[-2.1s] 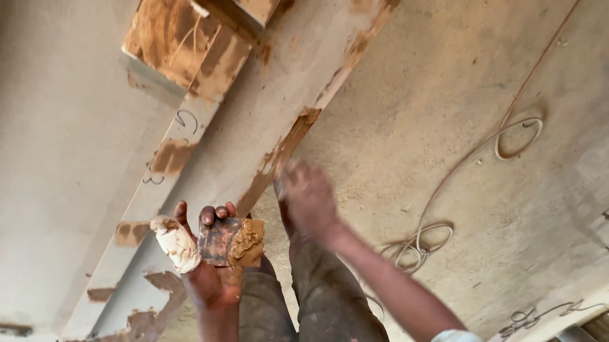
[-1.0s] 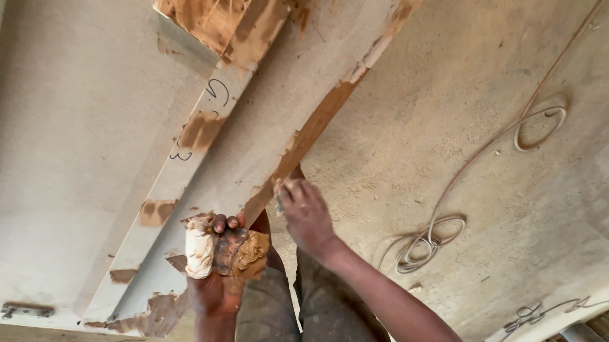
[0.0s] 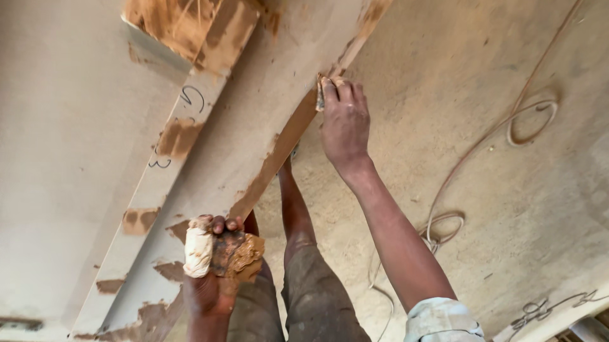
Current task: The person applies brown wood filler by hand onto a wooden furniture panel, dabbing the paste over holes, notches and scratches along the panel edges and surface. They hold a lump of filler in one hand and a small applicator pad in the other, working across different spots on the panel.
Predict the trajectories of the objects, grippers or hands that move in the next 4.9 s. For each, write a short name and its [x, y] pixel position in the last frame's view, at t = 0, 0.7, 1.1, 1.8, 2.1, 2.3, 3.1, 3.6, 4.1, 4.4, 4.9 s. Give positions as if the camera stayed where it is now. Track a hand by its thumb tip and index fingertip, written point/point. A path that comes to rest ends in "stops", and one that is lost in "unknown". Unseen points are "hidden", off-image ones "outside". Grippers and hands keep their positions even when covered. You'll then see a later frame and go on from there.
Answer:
metal plate with brown filler lump: [237, 256] [235, 257] [241, 255] [237, 254] [242, 250] [240, 252] [241, 248] [252, 244] [254, 251] stops
small filler-stained scraper: [322, 93] [271, 182] [296, 105] [348, 46] [298, 142] [372, 15] [321, 91] [347, 73] [331, 90] [327, 100] [323, 101]
left hand: [193, 249]/[209, 222] [194, 247]/[205, 223] [201, 237]/[213, 222] [199, 242]/[210, 222] [193, 225]/[209, 212] [203, 235]/[214, 220] [199, 233]/[214, 216] [207, 219]/[222, 208] [213, 225]/[231, 219] [219, 234]/[230, 214] [212, 235]/[228, 218]
right hand: [332, 107]/[329, 80] [276, 189]/[273, 171] [320, 129]/[296, 112] [353, 55]/[353, 34] [304, 138]/[301, 122] [383, 23]/outside [335, 94]/[313, 77] [363, 78]/[341, 61] [342, 91]/[329, 75] [339, 107]/[326, 89] [326, 102]/[320, 90]

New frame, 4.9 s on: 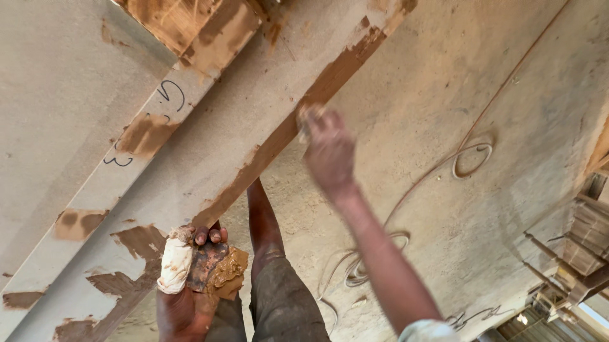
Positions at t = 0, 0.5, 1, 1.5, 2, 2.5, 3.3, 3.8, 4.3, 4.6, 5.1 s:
metal plate with brown filler lump: [217, 269] [181, 284] [190, 284] [190, 286] [187, 293] [182, 294] [171, 297] [178, 303] [172, 304] [168, 310] [153, 323]
small filler-stained scraper: [305, 121] [294, 111] [302, 105] [270, 154] [280, 140] [326, 60] [253, 167] [307, 119] [324, 73] [302, 107] [213, 215]
left hand: [172, 252]/[191, 231] [117, 285]/[143, 259] [120, 281]/[151, 250] [115, 288]/[149, 253] [117, 295]/[142, 265] [111, 299]/[139, 263] [95, 295]/[131, 275] [105, 306]/[138, 285] [95, 309]/[134, 283] [88, 310]/[132, 286] [65, 340]/[110, 305]
right hand: [308, 122]/[304, 109] [302, 123]/[299, 98] [315, 120]/[303, 99] [284, 158]/[268, 144] [301, 150]/[280, 130] [336, 72]/[327, 50] [271, 180]/[249, 159] [308, 124]/[298, 102] [327, 84]/[323, 68] [301, 109]/[300, 100] [224, 216]/[216, 205]

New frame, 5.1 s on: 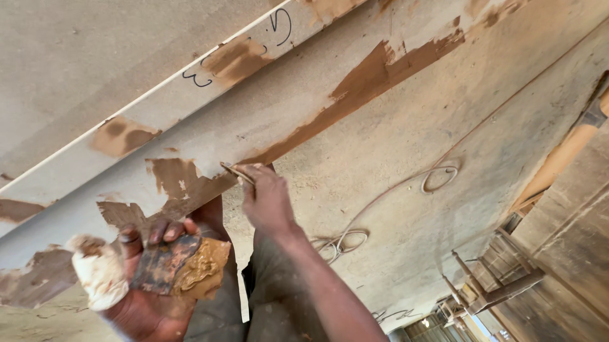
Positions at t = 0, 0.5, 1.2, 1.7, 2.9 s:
metal plate with brown filler lump: [180, 267] [180, 267] [209, 261] [213, 265] [254, 273]
small filler-stained scraper: [238, 173] [419, 81] [377, 90] [343, 134] [300, 133]
left hand: [88, 267]/[136, 240] [116, 242]/[135, 242] [129, 263]/[168, 243] [135, 272]/[170, 252] [189, 287]/[211, 260]
right hand: [249, 177]/[242, 163] [426, 83]/[420, 77] [389, 91]/[383, 81] [353, 135]/[349, 130] [317, 136]/[307, 123]

